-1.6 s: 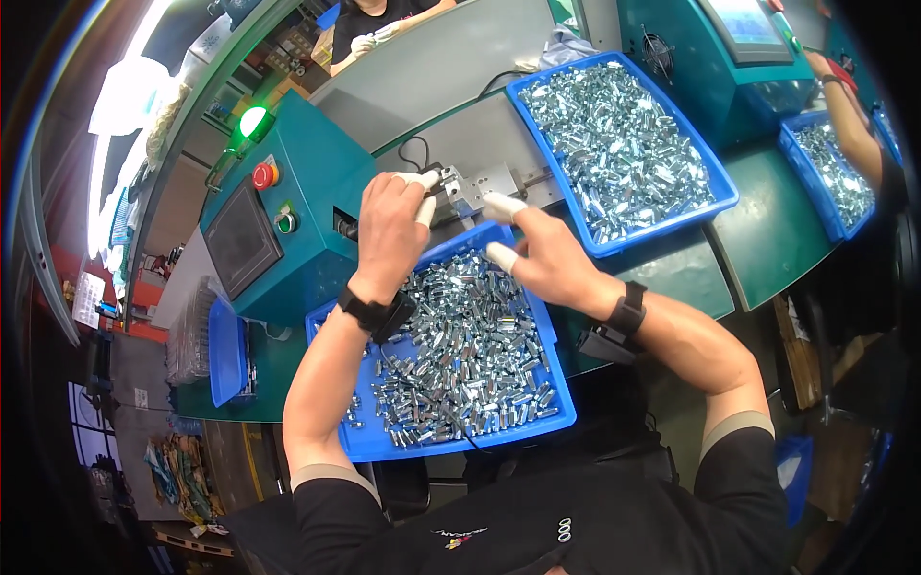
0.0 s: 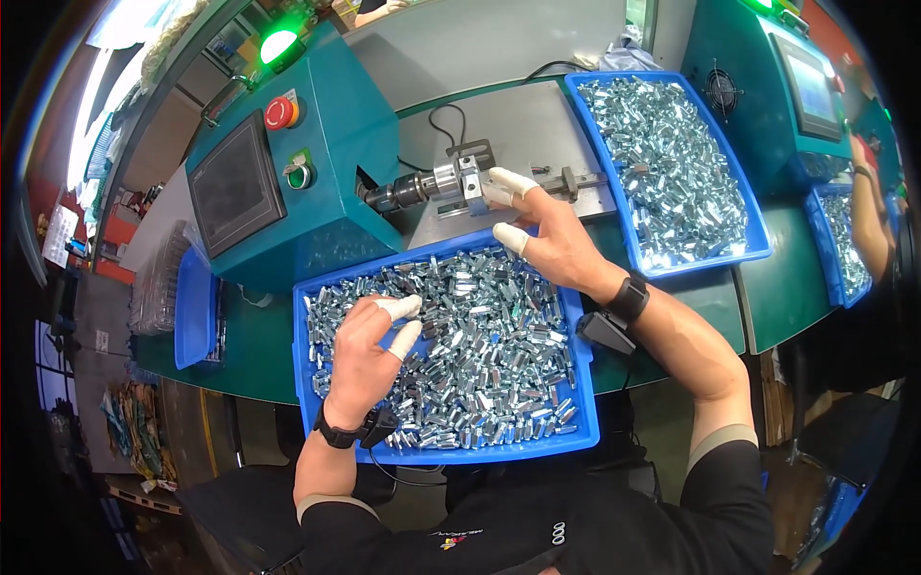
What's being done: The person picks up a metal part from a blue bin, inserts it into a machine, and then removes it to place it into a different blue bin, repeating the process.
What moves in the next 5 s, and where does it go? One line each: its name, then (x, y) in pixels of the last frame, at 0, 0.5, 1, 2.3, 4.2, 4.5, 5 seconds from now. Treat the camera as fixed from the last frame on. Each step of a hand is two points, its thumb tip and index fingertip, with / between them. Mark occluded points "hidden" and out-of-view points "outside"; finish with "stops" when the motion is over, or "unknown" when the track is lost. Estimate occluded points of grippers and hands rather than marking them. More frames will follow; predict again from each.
sliding metal fixture block: (484, 184) (507, 177) (521, 179) (521, 179) (485, 185) (486, 187) (524, 178)
left hand: (414, 327)/(416, 302) (414, 325)/(415, 300) (435, 313)/(433, 295) (491, 164)/(495, 155) (419, 344)/(422, 322) (423, 347)/(428, 325) (430, 340)/(432, 318)
right hand: (499, 231)/(495, 169) (511, 217)/(516, 159) (494, 156)/(516, 110) (544, 287)/(545, 233) (501, 240)/(500, 172) (502, 241)/(501, 170) (525, 200)/(541, 140)

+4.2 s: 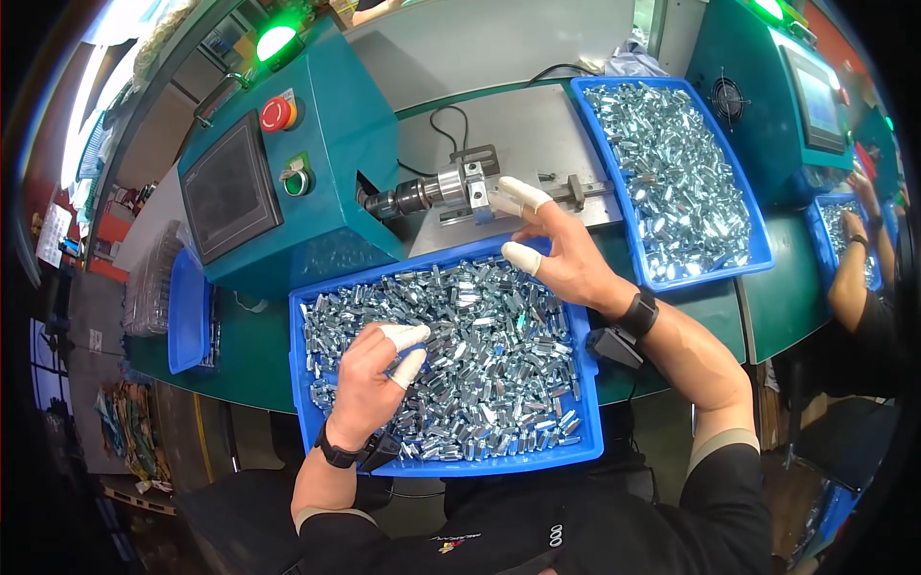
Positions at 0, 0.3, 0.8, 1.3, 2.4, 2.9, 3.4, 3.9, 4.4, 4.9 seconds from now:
sliding metal fixture block: (488, 191) (488, 193) (529, 185) (529, 185) (529, 185) (529, 185) (529, 185) (496, 185) stops
left hand: (420, 356)/(424, 333) (425, 359)/(430, 337) (431, 350)/(433, 328) (444, 339)/(445, 321) (491, 171)/(494, 160) (488, 170)/(493, 160) (485, 188)/(504, 168) (410, 325)/(410, 287) (415, 346)/(417, 315) (417, 350)/(419, 319)
right hand: (505, 250)/(505, 179) (507, 250)/(505, 177) (531, 209)/(548, 147) (498, 164)/(511, 127) (539, 298)/(539, 249) (539, 308)/(537, 264) (534, 280)/(535, 222) (505, 234)/(502, 169) stops

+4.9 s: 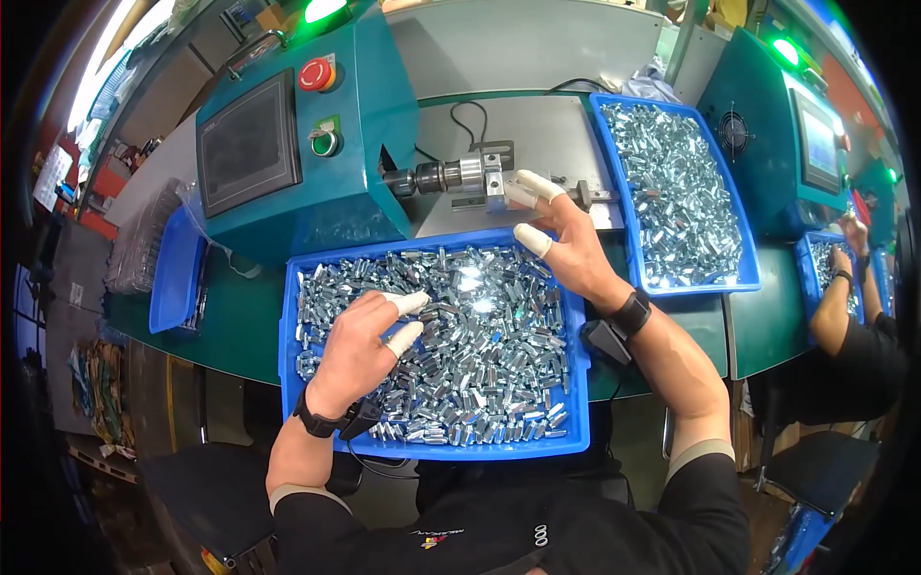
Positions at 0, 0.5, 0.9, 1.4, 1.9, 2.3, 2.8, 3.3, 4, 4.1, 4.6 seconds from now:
sliding metal fixture block: (504, 184) (514, 181) (536, 182) (539, 186) stops
small silver metal part: hidden (488, 169) (499, 163) (511, 158) hidden hidden hidden hidden hidden hidden hidden
small silver metal part: hidden hidden hidden hidden hidden hidden hidden (446, 335) (518, 167) (515, 167) (505, 166)
left hand: (414, 329)/(420, 299) (424, 328)/(430, 300) (449, 349)/(455, 322) (458, 341)/(458, 323) (461, 334)/(460, 318) (452, 335)/(453, 321) (446, 350)/(450, 333) (439, 343)/(443, 328) (508, 173)/(514, 159) unknown
right hand: (517, 233)/(521, 172) (522, 225)/(530, 165) (529, 204)/(550, 146) (507, 167)/(530, 128) (594, 159)/(613, 127) (601, 228)/(619, 187) (553, 300)/(555, 262) (557, 294)/(558, 260) (556, 278)/(562, 243) stops

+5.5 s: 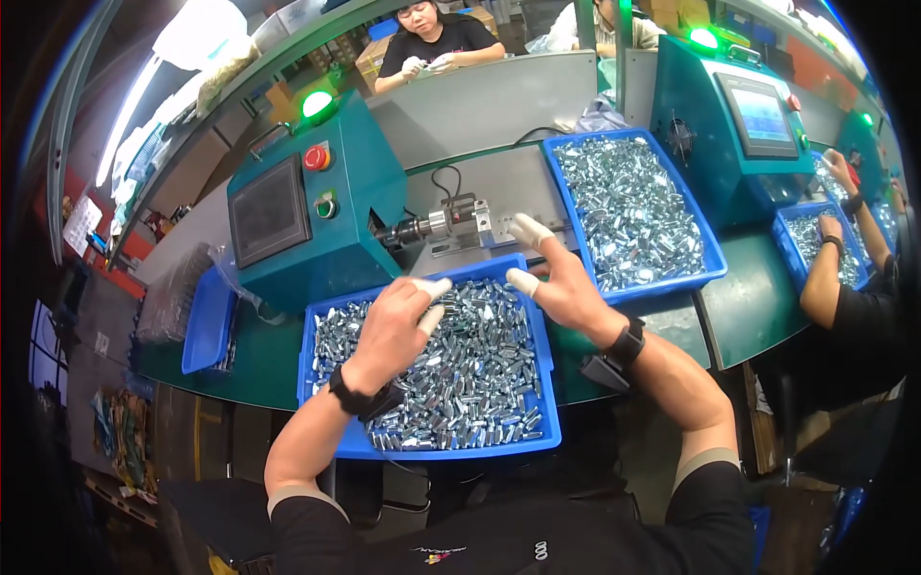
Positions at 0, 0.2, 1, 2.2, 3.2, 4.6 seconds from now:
sliding metal fixture block: (495, 226) (493, 227) (473, 233) (494, 230) (506, 228) (506, 228)
left hand: (439, 311)/(447, 284) (430, 339)/(435, 317) (439, 363)/(441, 339) (430, 352)/(432, 330) (450, 347)/(444, 339) (439, 295)/(444, 282)
right hand: (509, 275)/(517, 221) (495, 253)/(502, 206) (488, 257)/(489, 221) (488, 214)/(511, 175) (561, 186)/(571, 146) (497, 311)/(494, 279)

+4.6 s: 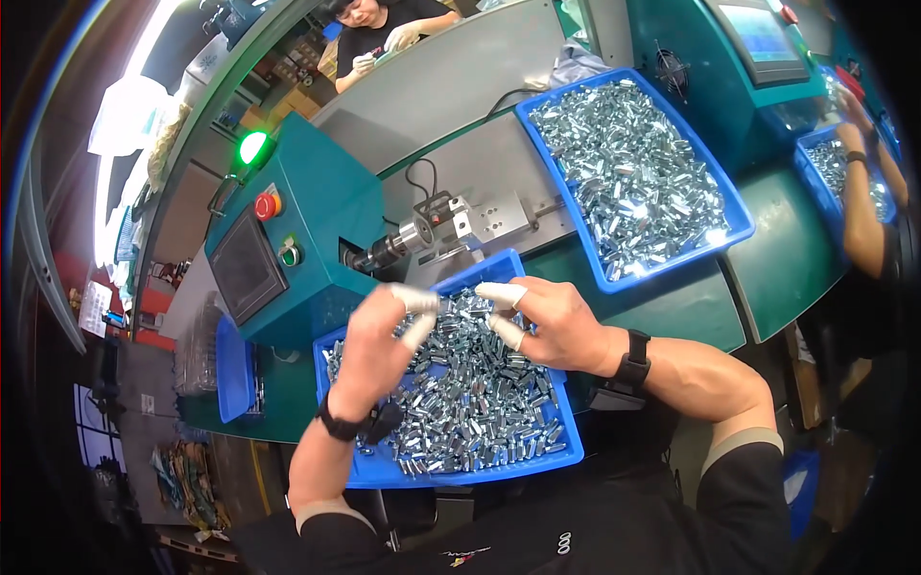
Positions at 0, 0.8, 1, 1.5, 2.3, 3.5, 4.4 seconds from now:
sliding metal fixture block: (486, 221) (486, 221) (486, 221) (486, 221) (468, 227) (440, 233) (457, 229)
small silver metal part: (439, 308) (452, 211) (453, 213) (452, 214) hidden hidden hidden
left hand: (429, 316)/(430, 302) (442, 219)/(442, 207) (440, 222)/(443, 209) (439, 224)/(445, 215) (400, 369)/(399, 339) (427, 392)/(428, 373) (410, 367)/(413, 353)
right hand: (494, 322)/(481, 290) (492, 322)/(483, 298) (493, 320)/(484, 299) (495, 315)/(485, 293) (477, 271)/(473, 207) (481, 293)/(467, 232) (490, 272)/(482, 219)

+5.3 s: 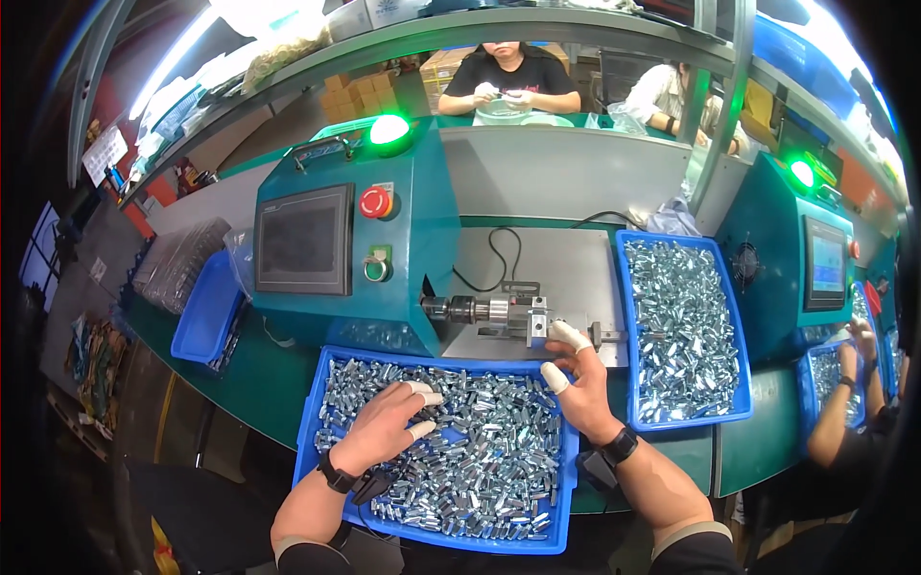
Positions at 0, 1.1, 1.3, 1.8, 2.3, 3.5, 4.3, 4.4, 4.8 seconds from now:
left hand: (432, 427)/(438, 400) (449, 430)/(454, 400) (450, 428)/(455, 397) (455, 431)/(458, 400) (451, 506)/(472, 465) (448, 467)/(442, 435) (462, 445)/(459, 432) (465, 451)/(464, 439) (466, 464)/(471, 453)
right hand: (542, 369)/(554, 324) (553, 290)/(566, 254) (555, 291)/(567, 254) (654, 297)/(669, 265) (527, 498)/(495, 477) (489, 473)/(483, 468) (538, 423)/(533, 411) (532, 421)/(527, 409) (531, 433)/(527, 419)

